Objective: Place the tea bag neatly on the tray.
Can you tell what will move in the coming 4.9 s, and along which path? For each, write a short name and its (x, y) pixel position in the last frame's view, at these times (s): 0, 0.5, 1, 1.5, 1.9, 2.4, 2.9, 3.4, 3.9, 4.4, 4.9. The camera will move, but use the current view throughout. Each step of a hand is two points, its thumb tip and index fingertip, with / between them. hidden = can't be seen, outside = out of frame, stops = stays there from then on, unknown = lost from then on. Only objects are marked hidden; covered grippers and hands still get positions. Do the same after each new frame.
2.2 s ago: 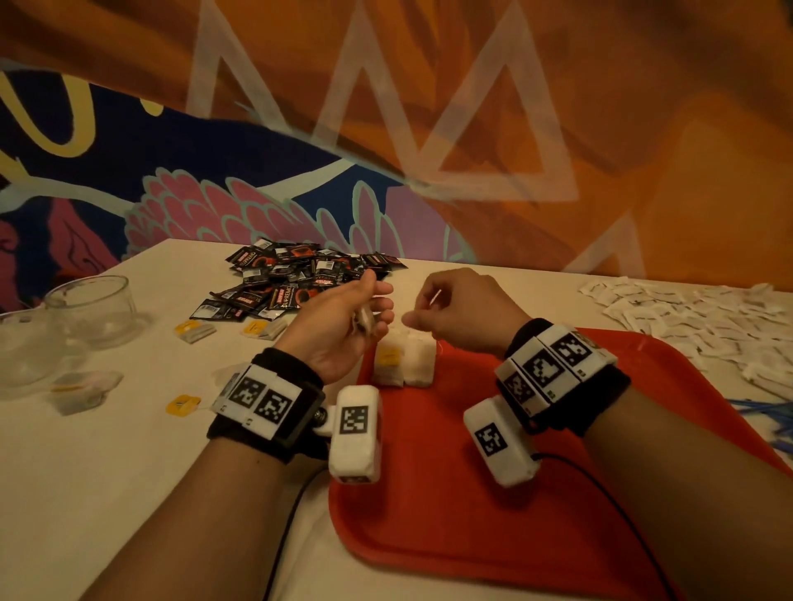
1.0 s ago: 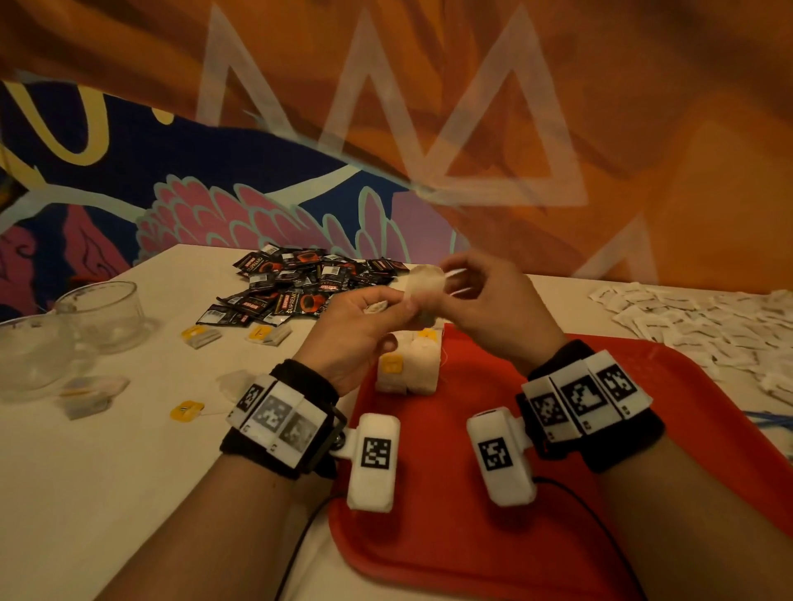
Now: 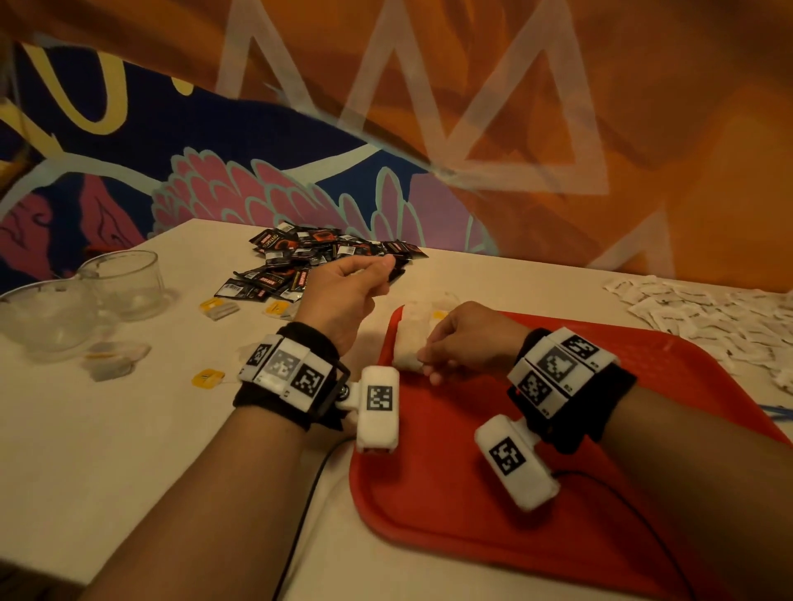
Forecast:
white tea bag: (413, 343) (407, 367) (406, 368) (406, 368) (406, 368) (406, 368) (406, 368) (406, 368) (406, 368) (406, 368) hidden
tea bag with yellow tag: hidden hidden (394, 303) (411, 322) (454, 288) (439, 284) (431, 297) (437, 363) (437, 369) (438, 372) hidden
left hand: (390, 261)/(392, 263) (382, 258)/(388, 266) (381, 230)/(426, 280) (404, 233)/(470, 280) (439, 263)/(444, 273) (428, 266)/(431, 262) (423, 271)/(425, 265) (383, 262)/(384, 255) (375, 269)/(376, 260) (256, 255)/(256, 258) (148, 362)/(129, 342)
right hand: (419, 356)/(421, 366) (410, 373)/(418, 389) (411, 294)/(423, 285) (418, 311)/(417, 309) (450, 265)/(462, 268) (452, 269)/(458, 252) (429, 308)/(434, 317) (441, 375)/(449, 377) (437, 376)/(456, 378) (428, 357)/(438, 350) (382, 368)/(393, 362)

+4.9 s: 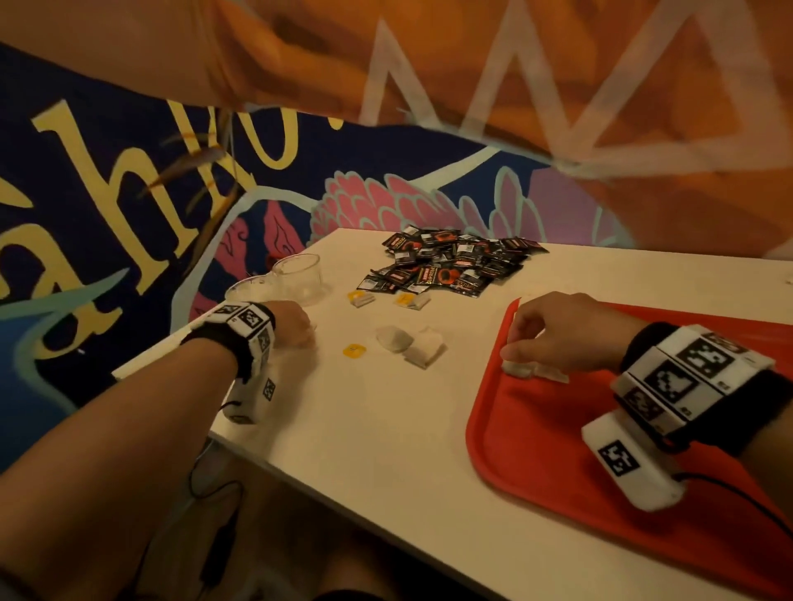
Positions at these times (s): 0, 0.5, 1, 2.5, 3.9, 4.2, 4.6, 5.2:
tea bag with loose string and yellow tag: (394, 338) (394, 338) (394, 338) (394, 338) hidden hidden hidden (463, 271)
tea bag with yellow tag: (413, 300) (413, 300) (413, 300) (419, 320) hidden hidden hidden hidden
bunch of tea bags: hidden hidden hidden (396, 322) (562, 267) (530, 280) (505, 277) (462, 281)
left hand: (316, 335)/(302, 321) (444, 351)/(414, 341) (414, 326)/(412, 322) (398, 339)/(412, 314) (566, 249)/(570, 252) (531, 262)/(539, 262) (503, 260)/(501, 250) (458, 264)/(459, 268)
right hand: (497, 349)/(507, 346) (495, 357)/(507, 352) (499, 358)/(510, 351) (508, 365)/(516, 358) (522, 314)/(527, 306) (496, 333)/(520, 344) (498, 327)/(512, 310) (508, 221)/(500, 230)

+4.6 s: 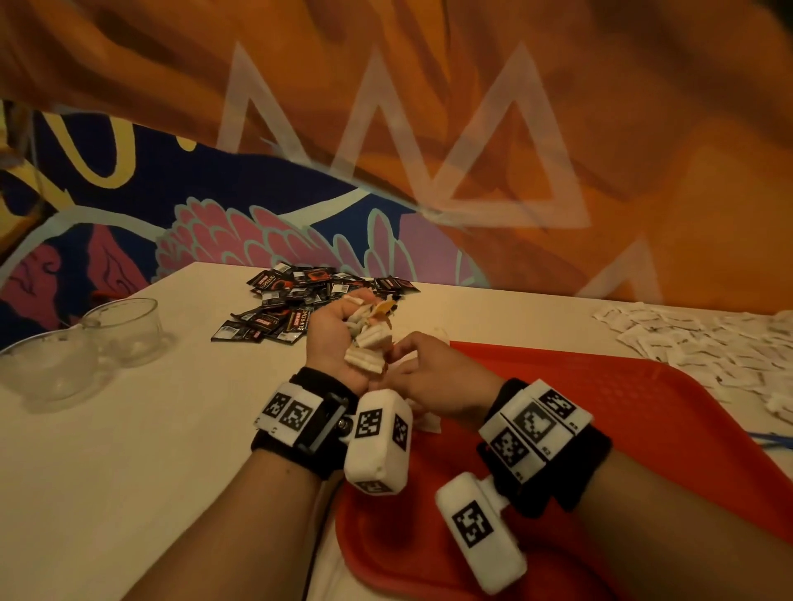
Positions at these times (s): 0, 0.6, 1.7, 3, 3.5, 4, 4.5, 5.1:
tea bag with loose string and yellow tag: hidden (333, 334) (380, 285) (434, 325) (392, 298) (446, 333) (455, 323) (449, 322)
bunch of tea bags: (370, 336) (332, 336) (363, 350) (395, 363) (379, 347) (407, 336) (411, 334) (409, 329)
left hand: (372, 311)/(369, 302) (327, 313)/(328, 318) (364, 285)/(396, 282) (427, 315)/(436, 313) (384, 293)/(386, 292) (439, 330)/(446, 318) (442, 330)/(452, 313) (447, 312)/(442, 301)
right hand: (370, 385)/(383, 363) (372, 275)/(364, 285) (405, 202)/(378, 188) (481, 298)/(474, 300) (427, 370)/(425, 365) (456, 327)/(468, 318) (471, 310)/(486, 306) (449, 320)/(466, 324)

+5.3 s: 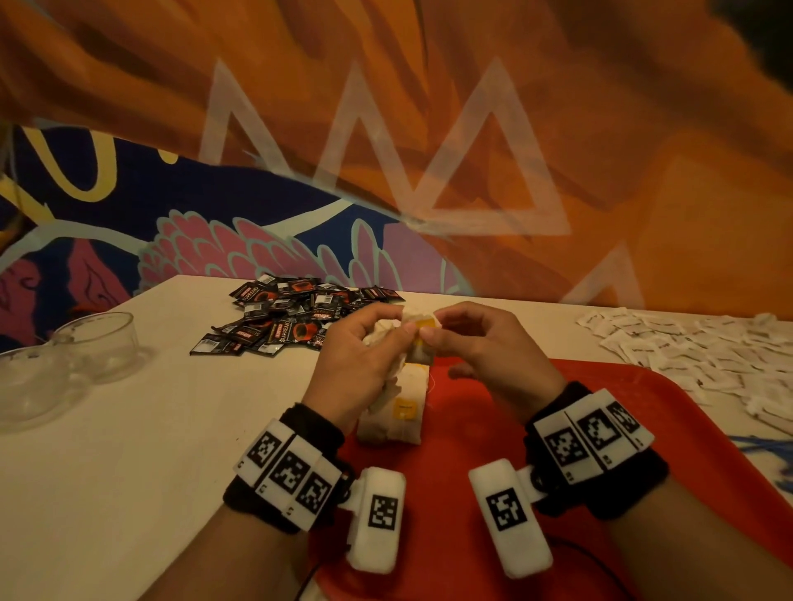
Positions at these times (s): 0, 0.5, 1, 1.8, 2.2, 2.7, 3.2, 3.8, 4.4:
tea bag with loose string and yellow tag: (420, 338) (378, 401) (370, 438) stops
white tea bag: hidden hidden hidden hidden (352, 356) (364, 370) (379, 330) (378, 358) (401, 437)
bunch of tea bags: (383, 337) (317, 354) (306, 357) (350, 376) (353, 387) (353, 404) (338, 395) (338, 379) (339, 367)
left hand: (412, 322)/(415, 319) (341, 316)/(344, 322) (321, 316)/(320, 319) (372, 330)/(376, 346) (355, 310)/(379, 348) (354, 302)/(403, 353) (372, 327)/(376, 342) (364, 320)/(367, 340) (356, 324)/(359, 340)
right hand: (420, 330)/(426, 327) (384, 397)/(395, 388) (374, 436)/(391, 419) (384, 356)/(399, 358) (364, 351)/(377, 349) (367, 343)/(371, 353) (374, 343)/(382, 332) (378, 365)/(384, 370) (410, 446)/(417, 427)

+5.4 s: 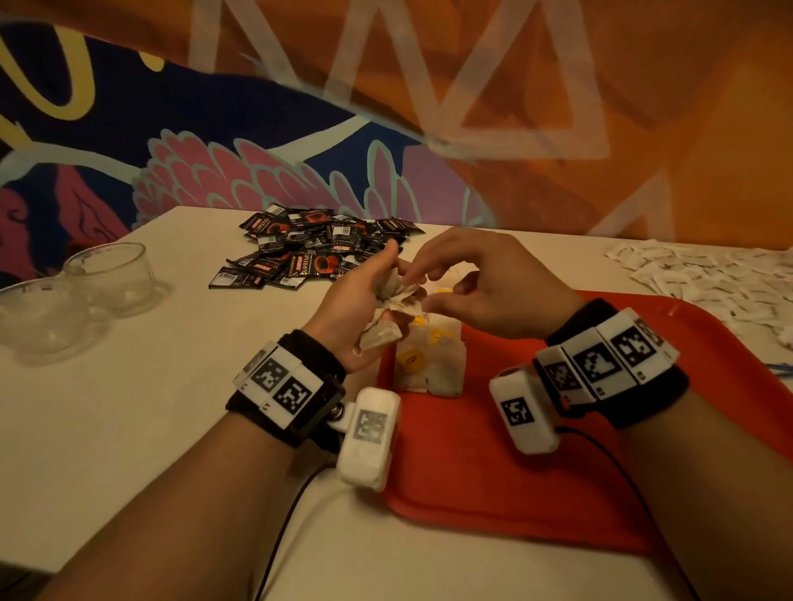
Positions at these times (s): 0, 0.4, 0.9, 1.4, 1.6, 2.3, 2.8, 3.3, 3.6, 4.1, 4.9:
tea bag with yellow tag: hidden (431, 253) (422, 258) (413, 282) (415, 354) (407, 395) stops
tea bag with yellow tag: hidden hidden hidden hidden hidden hidden (384, 284) (422, 255) (423, 274) (431, 325) (446, 398)
bunch of tea bags: (389, 312) (389, 321) (376, 318) (366, 311) (356, 302) (356, 306) (370, 313) (365, 325) (368, 323) (363, 324) (354, 314)
left hand: (396, 239)/(419, 274) (408, 242)/(427, 274) (409, 257)/(420, 256) (395, 246)/(404, 250) (375, 238)/(385, 247) (375, 243)/(385, 252) (382, 248)/(406, 271) (393, 243)/(419, 261) (406, 254)/(413, 251) (404, 255)/(408, 256) (384, 248)/(390, 256)
right hand: (417, 303)/(404, 281) (441, 232)/(443, 231) (425, 262)/(435, 258) (417, 302)/(430, 300) (423, 371)/(432, 363) (414, 406)/(431, 388) (396, 315)/(403, 292) (431, 251)/(438, 247) (420, 262)/(429, 255) (430, 341)/(442, 351) (454, 384)/(466, 391)

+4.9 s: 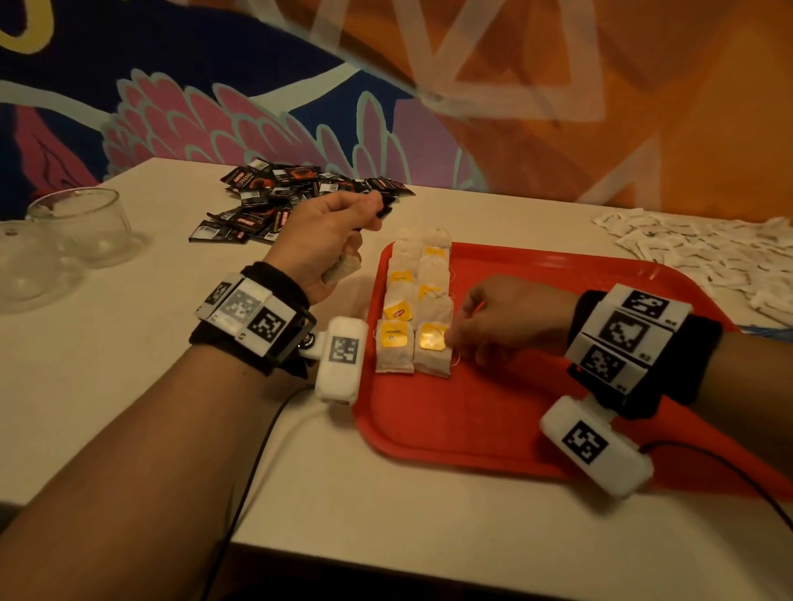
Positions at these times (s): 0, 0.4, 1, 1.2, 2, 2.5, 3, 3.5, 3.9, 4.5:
white tea bag: hidden hidden hidden hidden (353, 250) (381, 199) (389, 197) (380, 219) (395, 287) (395, 221)
left hand: (374, 197)/(380, 206) (347, 167)/(385, 210) (344, 164)/(398, 225) (348, 166)/(396, 227) (365, 180)/(401, 222) (373, 206)/(386, 227) (375, 192)/(383, 196) (374, 190)/(371, 189) (345, 192)/(347, 185) (404, 228)/(390, 219)
right hand: (440, 336)/(453, 343) (447, 300)/(452, 287) (360, 267)/(351, 250) (357, 249)/(357, 250) (366, 218)/(365, 223) (405, 174)/(405, 177) (387, 195)/(398, 190) (379, 213)/(373, 203) (390, 226)/(396, 223) (403, 212)/(386, 213)

